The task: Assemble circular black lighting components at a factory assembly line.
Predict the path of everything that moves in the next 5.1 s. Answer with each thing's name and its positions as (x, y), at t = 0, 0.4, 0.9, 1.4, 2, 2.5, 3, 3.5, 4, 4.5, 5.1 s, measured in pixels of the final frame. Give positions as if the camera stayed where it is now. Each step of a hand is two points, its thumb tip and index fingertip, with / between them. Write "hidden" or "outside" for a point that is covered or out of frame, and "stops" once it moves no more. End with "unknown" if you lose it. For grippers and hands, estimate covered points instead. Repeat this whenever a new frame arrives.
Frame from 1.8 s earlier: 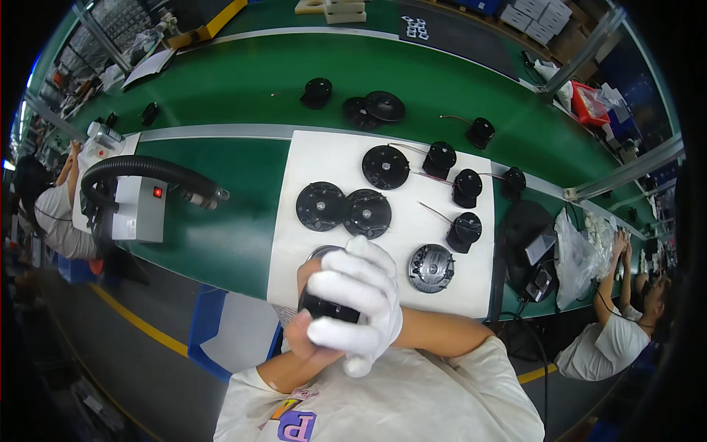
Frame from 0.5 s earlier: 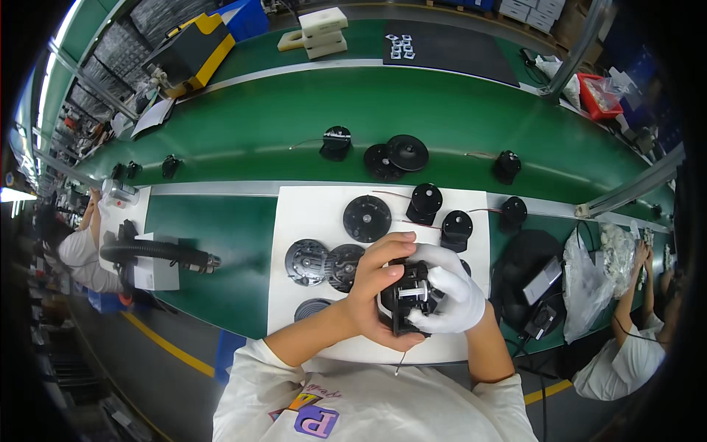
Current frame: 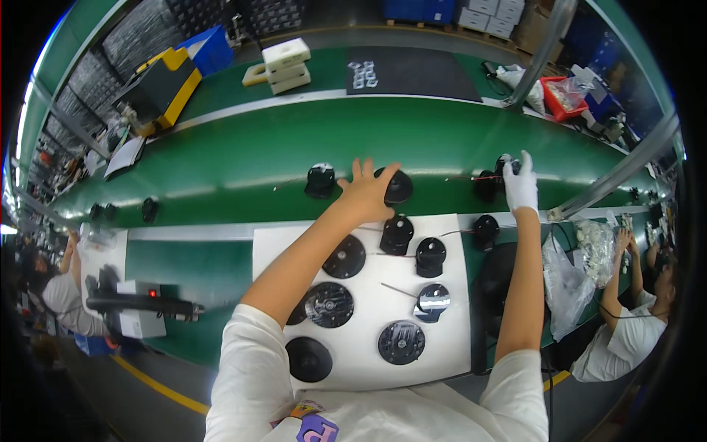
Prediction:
black round lighting assembly: (506, 168) (522, 184) (540, 205) (540, 205) (540, 205) (540, 205) (540, 205) (540, 205) (540, 205) (540, 205) hidden
black round cover disc: (395, 186) (403, 176) (427, 180) (279, 269) (179, 357) (175, 385) (177, 374) (202, 361) outside (183, 434) (223, 417)
black round cover disc: (372, 201) (406, 196) (407, 177) (283, 249) (275, 266) stops
black housing with wire: (320, 180) (320, 180) (320, 180) (320, 180) (298, 242) (218, 320) (226, 310) (267, 384) (251, 414) (249, 405) (245, 403)
black housing with wire: (486, 185) (486, 185) (467, 169) (458, 212) stops
left hand: (384, 216)/(393, 165) (391, 220)/(413, 179) (405, 192)/(420, 150) (288, 272)/(289, 228) (208, 316)/(218, 300) (207, 364)/(207, 338) (194, 343)/(198, 322) (216, 327)/(220, 303) (218, 395)/(243, 338) (245, 412)/(254, 345) (267, 403)/(270, 342)
right hand: (509, 163)/(524, 153) (504, 166)/(518, 154) (458, 169)/(467, 149) (365, 169)/(387, 160) (315, 193)/(298, 201) (236, 279)/(225, 299) (244, 274)/(233, 291) (295, 318)/(263, 319) (283, 392)/(274, 371) (283, 398)/(276, 374) (286, 379)/(254, 347)

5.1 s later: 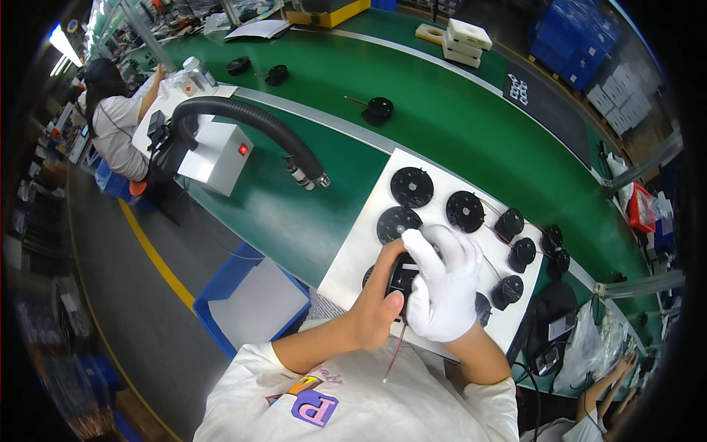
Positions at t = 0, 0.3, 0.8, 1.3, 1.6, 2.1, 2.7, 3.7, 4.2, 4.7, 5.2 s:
black round cover disc: (398, 285) (404, 284) (548, 256) (608, 234) stops
black housing with wire: (409, 283) (422, 285) (468, 176) (608, 234) stops
black round cover disc: (387, 286) (387, 286) (387, 286) (392, 292) (386, 284) (336, 190) (273, 274) (335, 211) (382, 269) (391, 277) (393, 284)
black housing with wire: (507, 292) (507, 292) (507, 292) (507, 292) (503, 289) (487, 242) (355, 201) (447, 267) (425, 286) (409, 281) (405, 287)
left hand: (396, 299)/(410, 242) (406, 313)/(409, 244) (401, 263)/(388, 207) (395, 316)/(416, 288) (390, 297)/(392, 254) (316, 178)/(334, 161) (253, 274)/(258, 251) (310, 203)/(328, 181) (333, 250)/(392, 219) (379, 292)/(408, 232) (384, 301)/(408, 238)
right hand: (412, 285)/(412, 234) (410, 283)/(416, 233) (473, 184)/(477, 165) (518, 209)/(532, 200) (499, 279)/(523, 265) (504, 208)/(486, 201) (363, 178)/(341, 178) (465, 220)/(431, 213) (424, 289)/(426, 263) (404, 298)/(413, 268) (404, 300)/(409, 273)

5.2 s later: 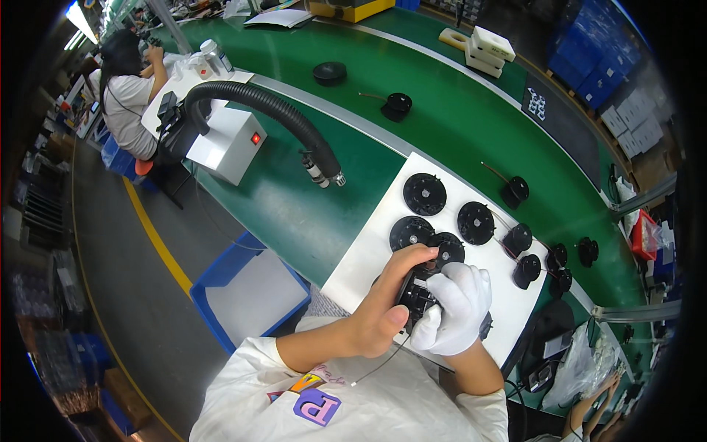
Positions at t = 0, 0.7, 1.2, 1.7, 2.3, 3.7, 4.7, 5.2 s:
black round cover disc: (409, 294) (464, 225) (521, 206) (561, 191) stops
black housing with wire: (421, 298) (507, 233) (585, 152) (596, 246) stops
black housing with wire: (515, 191) (515, 191) (542, 202) (551, 206) (593, 214) (362, 192) (448, 274) (472, 309)
black round cover disc: (329, 72) (329, 72) (329, 72) (364, 92) (432, 85) (308, 222) (345, 226) (370, 265)
black round cover disc: (329, 78) (329, 78) (329, 78) (362, 98) (428, 91) (363, 266) stops
left hand: (400, 312)/(426, 248) (469, 239)/(467, 200) (445, 142)/(440, 125) (379, 100)/(370, 79) (431, 103)/(426, 74) (283, 211)/(304, 192) (320, 209)/(348, 193) (324, 232)/(379, 212)
right hand: (416, 311)/(424, 283) (472, 231)/(493, 191) (516, 165)/(525, 156) (538, 205)/(551, 208) (586, 202)/(581, 196) (378, 168)/(354, 176) (425, 244)/(415, 238) (472, 263)/(453, 258)

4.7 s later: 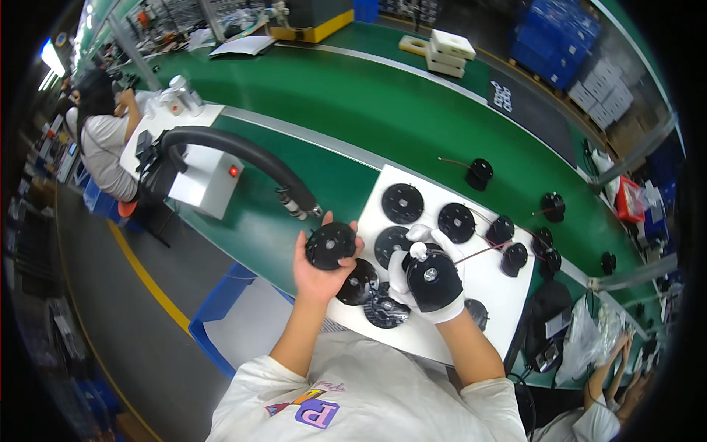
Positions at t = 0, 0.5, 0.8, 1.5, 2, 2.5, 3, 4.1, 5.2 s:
black round cover disc: (552, 206) (552, 206) (552, 206) (552, 206) (552, 206) (552, 206) (583, 229) (613, 226) hidden
black housing with wire: (552, 206) (552, 206) (552, 206) (552, 206) (552, 206) (552, 206) (583, 229) (619, 233) hidden
black housing with wire: (432, 278) (454, 306) (423, 319) (407, 315) (432, 311) (561, 260) (516, 164) (475, 152) (490, 179)
black round cover disc: (330, 245) (377, 288) (408, 323) (397, 316) (417, 321) (554, 254) (508, 168) (470, 154) (490, 179)
left hand: (304, 232)/(329, 213) (311, 255)/(361, 229) (356, 316)/(393, 249) (380, 342)/(399, 264) (395, 340)/(408, 273) (460, 269)/(460, 226) (442, 149)/(468, 161) (418, 135)/(441, 144) (353, 278)/(327, 258)
right hand: (410, 252)/(399, 248) (457, 264)/(437, 261) (418, 319)/(422, 291) (402, 321)/(408, 292) (404, 319)/(402, 287) (468, 257)/(487, 208) (582, 224)/(591, 226) (595, 250)/(609, 226) (570, 192)/(575, 182)

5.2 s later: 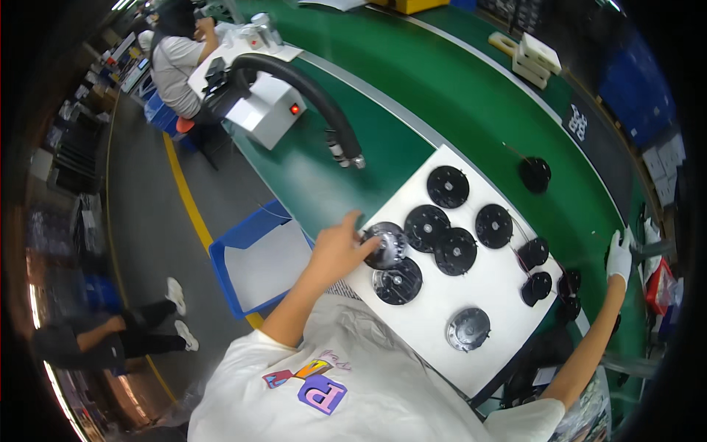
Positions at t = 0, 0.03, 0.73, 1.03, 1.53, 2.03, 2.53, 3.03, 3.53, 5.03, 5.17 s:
black housing with wire: hidden hidden (436, 314) (401, 315) (418, 298) (381, 191) (378, 183) (452, 267) (471, 285) (445, 271) (451, 296)
black round cover disc: (384, 245) (388, 246) (382, 254) (386, 250) (368, 189) (313, 208) (301, 203) (366, 181) (410, 225) (432, 265) (432, 292)
left hand: (376, 243)/(359, 216) (384, 244)/(366, 215) (382, 266)/(375, 227) (382, 252)/(383, 230) (353, 177)/(377, 164) (300, 202)/(320, 184) (289, 199)/(305, 185) (346, 169)/(366, 153) (362, 203)/(424, 194) (430, 307)/(447, 229) (427, 339)/(456, 255)
right hand: (613, 245)/(622, 238) (619, 238)/(627, 227) (470, 287)/(438, 266) (424, 291)/(397, 276) (454, 274)/(426, 259) (399, 171)/(377, 178) (390, 168)/(369, 173) (477, 234)/(461, 223) (506, 274)/(489, 253) (446, 284)/(476, 232) (451, 325)/(509, 278)

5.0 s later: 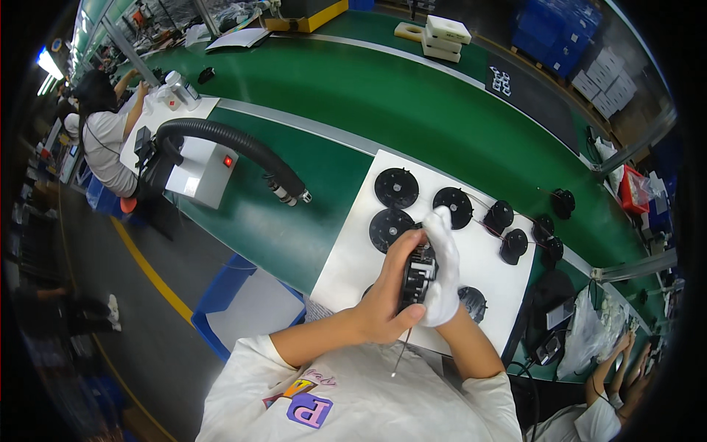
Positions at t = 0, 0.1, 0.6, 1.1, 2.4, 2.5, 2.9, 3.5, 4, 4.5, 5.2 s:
black housing with wire: (424, 276) (441, 297) (479, 289) (448, 250) (515, 166) stops
black round cover disc: (411, 276) (422, 301) (463, 293) (438, 249) (515, 166) stops
black round cover disc: (378, 302) (378, 302) (378, 302) (378, 302) (332, 213) (326, 203) (283, 251) (280, 223) (346, 248) (372, 272) (387, 292)
black housing with wire: (498, 217) (498, 217) (498, 217) (498, 217) (512, 205) (499, 184) (331, 209) (366, 220) (430, 288) (390, 279) (399, 290)
left hand: (423, 310)/(409, 232) (431, 337)/(428, 254) (448, 350)/(451, 280) (396, 257)/(406, 230) (307, 198)/(332, 182) (304, 190)/(325, 173) (257, 247)/(274, 229) (253, 212)/(279, 194) (307, 224)/(347, 207) (357, 281)/(386, 224) (383, 307)/(400, 247)
right hand: (428, 283)/(438, 225) (448, 317)/(485, 255) (469, 322)/(489, 272) (413, 264)/(415, 228) (511, 186)/(512, 168) (507, 163)/(494, 151) (344, 190)/(324, 194) (380, 195)/(356, 183) (454, 242)/(425, 242) (383, 288)/(392, 256) (389, 302)/(386, 262)

